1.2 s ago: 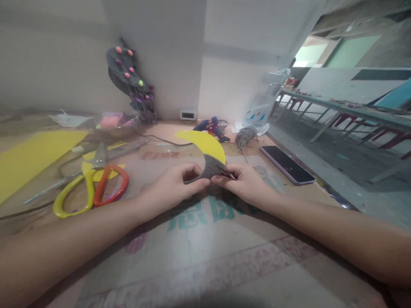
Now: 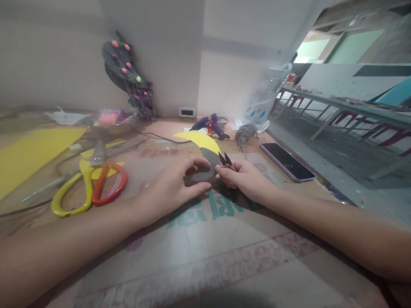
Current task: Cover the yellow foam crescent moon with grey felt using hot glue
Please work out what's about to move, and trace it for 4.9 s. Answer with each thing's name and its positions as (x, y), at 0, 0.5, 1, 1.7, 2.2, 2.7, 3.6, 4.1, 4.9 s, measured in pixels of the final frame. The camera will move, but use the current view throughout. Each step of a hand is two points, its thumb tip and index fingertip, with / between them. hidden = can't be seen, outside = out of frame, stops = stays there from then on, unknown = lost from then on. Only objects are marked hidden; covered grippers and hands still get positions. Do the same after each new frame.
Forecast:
yellow crescent moon partly covered in grey: (208, 151) (206, 153) (199, 181) (203, 209) (203, 210) (199, 209) (195, 209) stops
small black thread snips: (227, 162) (228, 162) (234, 166) (224, 175) (224, 175) (226, 163) (221, 179) stops
left hand: (208, 183)/(207, 167) (209, 180)/(208, 169) (200, 163)/(188, 179) (211, 183)/(203, 193) (211, 186)/(207, 192) (206, 182)/(203, 190) stops
right hand: (214, 166)/(225, 179) (215, 169)/(225, 178) (220, 169)/(225, 176) (212, 180)/(218, 189) (210, 181)/(216, 189) (227, 167)/(219, 162) (222, 182)/(217, 176) stops

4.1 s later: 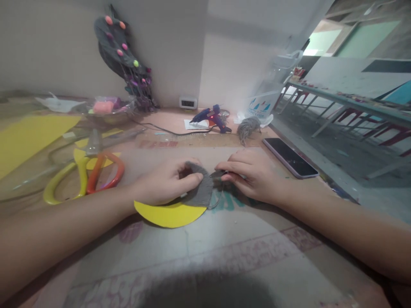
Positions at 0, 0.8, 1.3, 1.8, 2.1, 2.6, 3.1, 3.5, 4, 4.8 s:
small black thread snips: (220, 175) (220, 173) (219, 174) (219, 173) (220, 173) (218, 174) (219, 175) (221, 172) (219, 174) (227, 168)

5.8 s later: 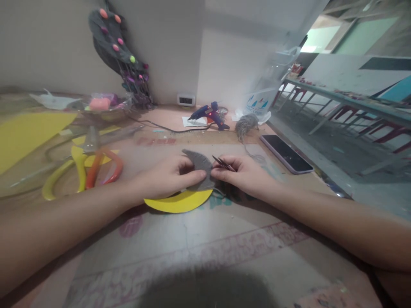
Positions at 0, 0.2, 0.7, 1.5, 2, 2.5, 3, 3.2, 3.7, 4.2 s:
small black thread snips: (223, 164) (222, 166) (221, 165) (228, 154) (217, 168) (216, 170) stops
right hand: (208, 173)/(214, 176) (208, 175)/(216, 179) (209, 175)/(217, 179) (227, 162)/(218, 155) (220, 170)/(215, 165) (219, 171)/(215, 166) (220, 174)/(215, 170) stops

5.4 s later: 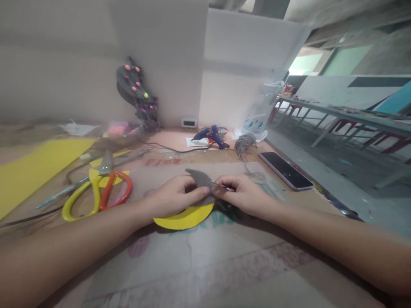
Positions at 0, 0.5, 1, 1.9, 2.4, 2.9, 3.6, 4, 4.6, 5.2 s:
left hand: (209, 190)/(192, 200) (210, 186)/(194, 198) (209, 189)/(192, 201) (208, 193)/(199, 200) (206, 194)/(202, 201) (202, 195)/(195, 201) (203, 190)/(191, 199) (204, 191)/(195, 199) (204, 193)/(189, 202) (205, 193)/(192, 203)
right hand: (209, 192)/(216, 198) (210, 193)/(216, 199) (209, 195)/(216, 200) (208, 198)/(216, 200) (212, 199)/(214, 200) (212, 196)/(215, 198) (224, 193)/(217, 187) (222, 193)/(217, 187) stops

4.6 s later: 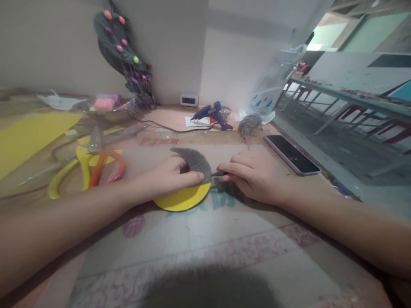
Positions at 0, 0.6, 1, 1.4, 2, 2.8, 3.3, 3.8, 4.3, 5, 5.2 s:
yellow crescent moon partly covered in grey: (202, 184) (202, 184) (201, 185) (203, 183) (203, 181) (206, 180) (207, 178) (207, 179) (208, 178) (206, 172) (206, 172)
small black thread snips: (220, 174) (220, 174) (219, 175) (222, 171) (221, 173) (226, 169) (228, 164) (228, 168) stops
left hand: (204, 174)/(188, 183) (205, 175)/(191, 184) (204, 177)/(198, 184) (205, 174)/(190, 182) (206, 172)/(186, 182) (212, 173)/(200, 180) (209, 169)/(206, 175) (210, 173)/(194, 182) (208, 174)/(192, 180) (209, 167)/(197, 176) (209, 167)/(200, 175)
right hand: (222, 177)/(219, 172) (223, 177)/(218, 170) (221, 179)/(218, 174) (224, 175)/(220, 170) (223, 177)/(219, 170) (214, 172)/(217, 176) (217, 165)/(215, 169) (214, 173)/(218, 178) stops

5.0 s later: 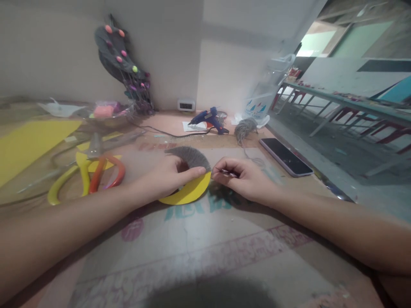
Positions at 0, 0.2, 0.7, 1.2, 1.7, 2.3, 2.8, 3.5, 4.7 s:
yellow crescent moon partly covered in grey: (203, 175) (203, 175) (202, 174) (201, 174) (202, 176) (202, 178) (200, 165) (204, 142) (208, 158)
small black thread snips: (225, 173) (225, 172) (224, 166) (221, 167) (218, 169) (219, 171) (228, 153) (225, 138) hidden
left hand: (206, 170)/(194, 179) (205, 170)/(197, 178) (206, 169)/(200, 174) (204, 169)/(204, 171) (205, 172)/(202, 177) (205, 174)/(188, 183) (201, 159)/(199, 160) (196, 154)/(190, 143) (198, 151)/(196, 158)
right hand: (213, 177)/(214, 179) (212, 178)/(214, 180) (222, 170)/(215, 164) (221, 171)/(216, 165) (221, 171)/(215, 165) (220, 174)/(216, 170) (225, 157)/(222, 153) (228, 142)/(224, 132) (207, 126)/(210, 123)

